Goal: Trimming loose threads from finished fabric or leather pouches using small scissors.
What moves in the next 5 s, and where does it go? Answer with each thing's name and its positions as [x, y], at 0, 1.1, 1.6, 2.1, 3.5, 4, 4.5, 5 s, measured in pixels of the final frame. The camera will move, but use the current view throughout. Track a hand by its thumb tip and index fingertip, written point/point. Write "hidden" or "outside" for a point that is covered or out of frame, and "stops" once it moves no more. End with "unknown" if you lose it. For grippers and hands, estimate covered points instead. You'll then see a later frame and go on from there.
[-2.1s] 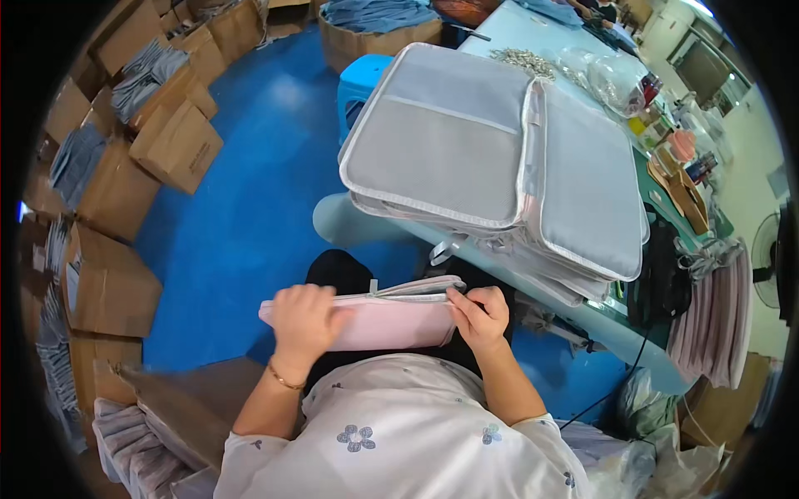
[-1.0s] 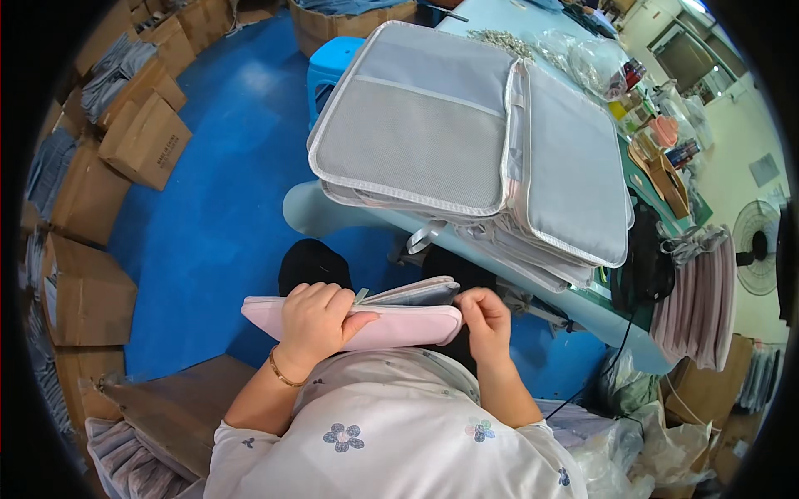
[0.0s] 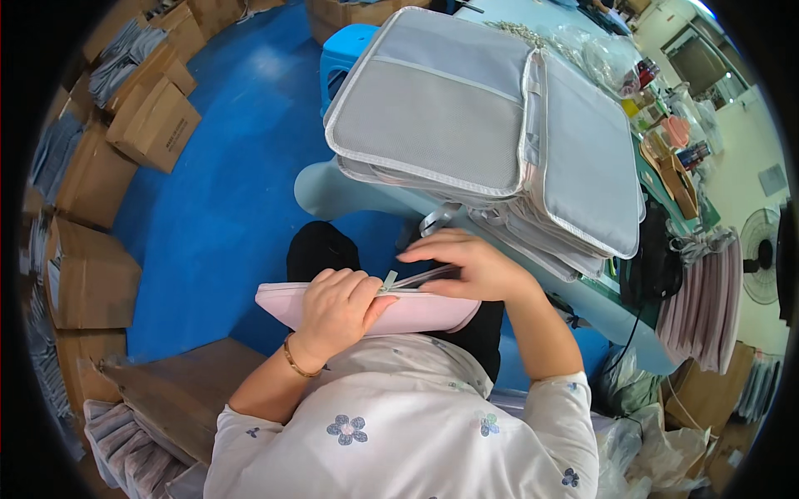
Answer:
pink zippered pouch: [375, 307] [387, 277] [372, 288] [375, 285] [391, 277] [389, 276] [378, 268] [331, 263]
left hand: [392, 301]/[374, 290] [389, 260]/[375, 257] [342, 260]/[330, 261] [374, 233]/[356, 228] [344, 223]/[340, 222] [358, 220]/[351, 221] [305, 204]/[310, 208] [241, 197]/[261, 205]
right hand: [426, 285]/[414, 265] [325, 316]/[302, 296] [464, 261]/[461, 236] [444, 270]/[445, 259] [478, 289]/[476, 269] [474, 290]/[491, 278] [494, 287]/[485, 273] [412, 278]/[415, 271]

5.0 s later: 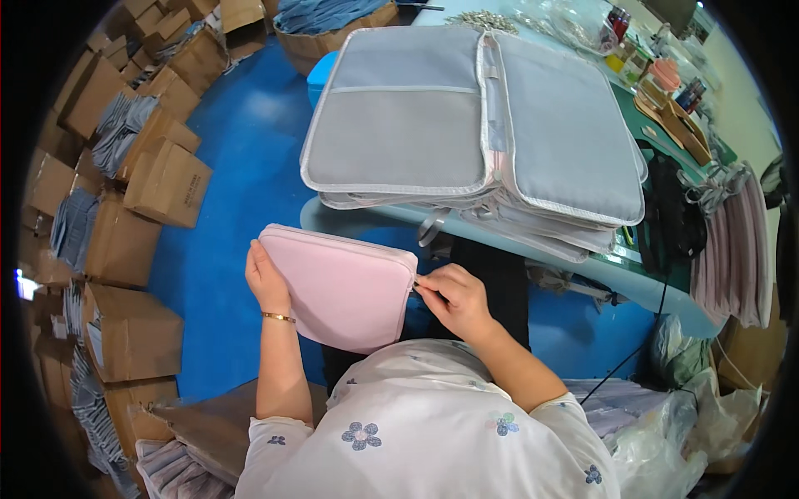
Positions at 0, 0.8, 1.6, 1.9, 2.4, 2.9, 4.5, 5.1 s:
pink zippered pouch: [341, 287] [348, 312] [363, 309] [371, 306] [365, 312] [376, 311] [363, 315] [352, 309]
small thread snips with blue and green handle: [628, 237] [628, 237] [628, 237] [592, 254] [513, 287] [424, 318] [369, 281] [350, 305]
left hand: [251, 242]/[272, 245] [286, 238]/[293, 242] [298, 278]/[296, 263] [318, 274]/[323, 262] [328, 280]/[335, 273] [352, 287]/[359, 281] [334, 307]/[332, 298] [314, 289]/[308, 290]
right hand: [420, 288]/[420, 281] [394, 319]/[380, 272] [414, 299]/[410, 269] [642, 225]/[648, 216] [631, 216]/[637, 207] [436, 330]/[427, 310] [359, 297]/[357, 276] [361, 315]/[350, 283]

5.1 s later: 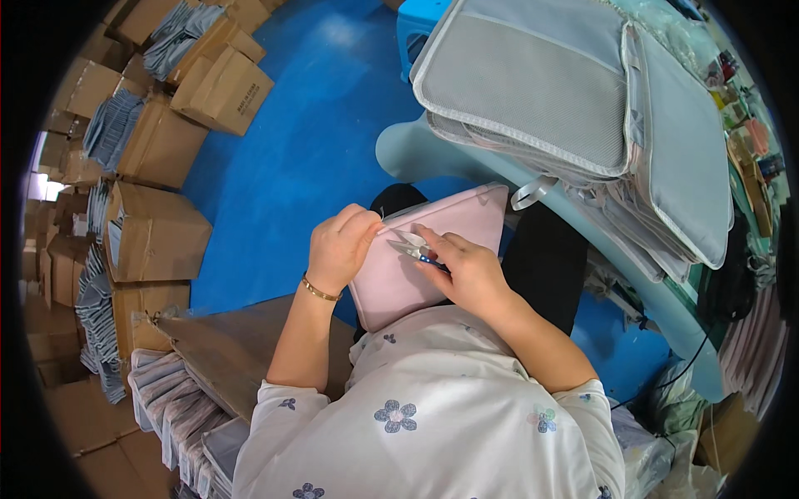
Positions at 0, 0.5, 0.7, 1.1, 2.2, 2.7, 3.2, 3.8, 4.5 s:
pink zippered pouch: [418, 256] [421, 258] [421, 258] [416, 257] [440, 267] [444, 265] [458, 268] [464, 266] [464, 267]
small thread snips with blue and green handle: [417, 251] [402, 242] [403, 242] [438, 229] [465, 255] [473, 263] [470, 292] [478, 293] [482, 293]
left hand: [381, 223]/[373, 223] [383, 220]/[375, 220] [383, 220]/[375, 219] [359, 210]/[359, 210] [397, 234]/[396, 230] [394, 241]/[398, 236] [431, 266]/[436, 246] [443, 270]/[454, 248] [443, 270]/[455, 252]
right hand: [424, 265]/[423, 226] [414, 258]/[407, 224] [413, 257]/[406, 225] [436, 247]/[437, 217] [490, 261]/[478, 255] [473, 285]/[475, 252] [474, 309]/[475, 278] [484, 312]/[490, 288] [490, 311]/[496, 289]

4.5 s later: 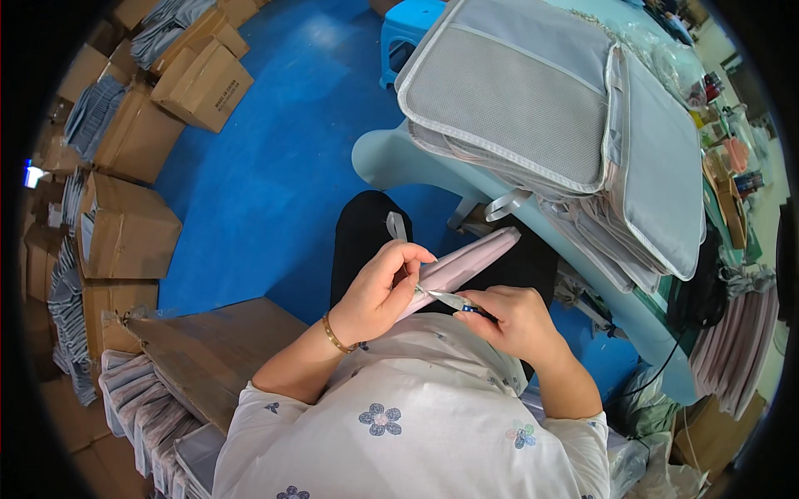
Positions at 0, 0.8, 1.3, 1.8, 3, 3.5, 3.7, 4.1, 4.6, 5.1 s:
pink zippered pouch: [437, 276] [426, 275] [413, 273] [437, 249] [423, 242] [422, 240] [431, 243] [429, 273] [424, 281] [434, 277]
small thread snips with blue and green handle: [454, 302] [518, 254] [514, 259] [553, 299] [517, 312] [516, 303] [525, 310] [549, 310] stops
left hand: [415, 279]/[429, 261] [365, 270]/[365, 246] [318, 267]/[310, 227] [325, 205]/[331, 198] [319, 222]/[324, 220] [322, 223]/[325, 213] [336, 224]/[343, 219] [285, 223]/[279, 202] [304, 264]/[320, 248] [353, 261]/[346, 239]
right hand: [462, 319]/[468, 298] [497, 261]/[513, 253] [486, 268]/[502, 258] [519, 301]/[536, 293] [499, 311]/[505, 305] [494, 302]/[506, 293] [504, 305]/[515, 300] [519, 314]/[533, 310] [512, 321]/[533, 315] [516, 323]/[534, 318]

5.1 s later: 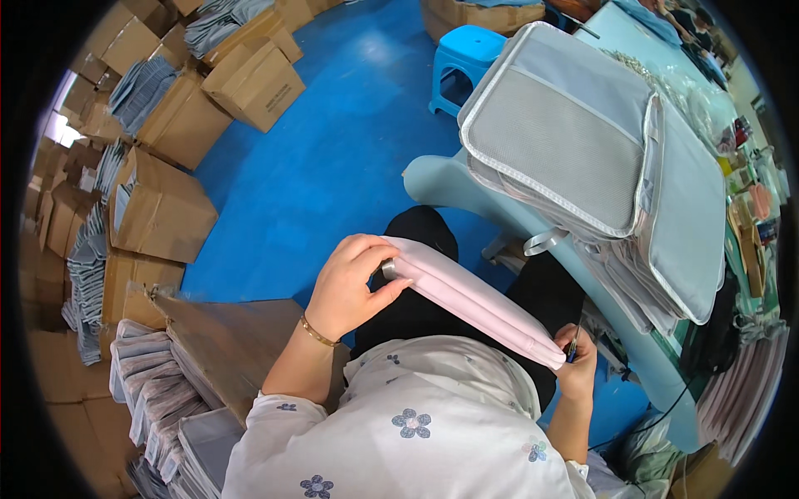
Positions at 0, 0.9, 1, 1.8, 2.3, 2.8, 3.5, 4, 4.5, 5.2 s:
pink zippered pouch: [472, 301] [483, 289] [489, 293] [491, 311] [492, 320] [476, 321] [465, 271] [440, 269] [328, 174] [453, 324]
small thread snips with blue and green handle: [573, 347] [579, 322] [587, 319] [590, 317] [600, 331] [578, 326] [548, 312] [505, 326] [551, 311] [570, 337]
left hand: [400, 275]/[396, 255] [406, 253]/[410, 246] [405, 257]/[405, 255] [391, 289]/[390, 287] [415, 331]/[420, 328] [427, 355]/[431, 353] [390, 256]/[381, 246] [381, 251]/[352, 233] [234, 235]/[170, 233] [413, 317]/[458, 287]
right hand: [539, 353]/[557, 350] [548, 344]/[561, 331] [554, 341]/[567, 327] [560, 332]/[576, 320] [577, 349]/[586, 330] [568, 333]/[573, 325] [530, 316]/[540, 319] [490, 341]/[494, 333] [527, 316]/[532, 301] [536, 339]/[549, 324]

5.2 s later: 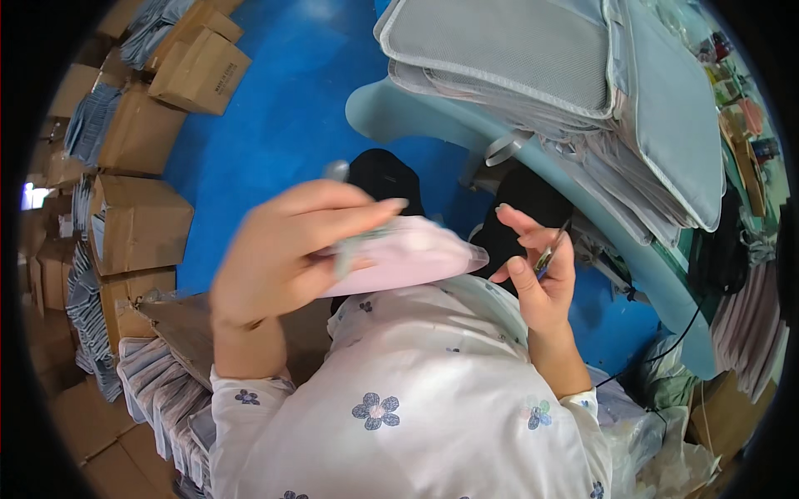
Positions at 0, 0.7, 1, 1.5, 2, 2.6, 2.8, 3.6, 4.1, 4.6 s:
pink zippered pouch: [393, 256] [403, 238] [411, 235] [404, 228] [409, 220] [408, 222] [410, 222] [407, 232] [402, 237] [400, 239]
small thread snips with blue and green handle: [549, 253] [538, 222] [540, 214] [538, 207] [542, 212] [500, 236] [501, 232] [536, 220] [510, 220] [505, 226]
left hand: [349, 257]/[387, 210] [481, 208]/[488, 200] [471, 172]/[477, 165] [466, 204]/[477, 187] [460, 208]/[473, 200] [462, 213]/[471, 201] [464, 212]/[474, 200] [490, 222]/[490, 193] [463, 247]/[444, 209] [471, 248]/[452, 219]
right hand: [509, 260]/[521, 241] [510, 227]/[520, 224] [515, 219]/[524, 221] [512, 211]/[520, 214] [523, 220]/[543, 208] [505, 254]/[513, 223] [507, 254]/[514, 224] [515, 238]/[530, 213] [532, 229]/[527, 206] [549, 243]/[533, 226]

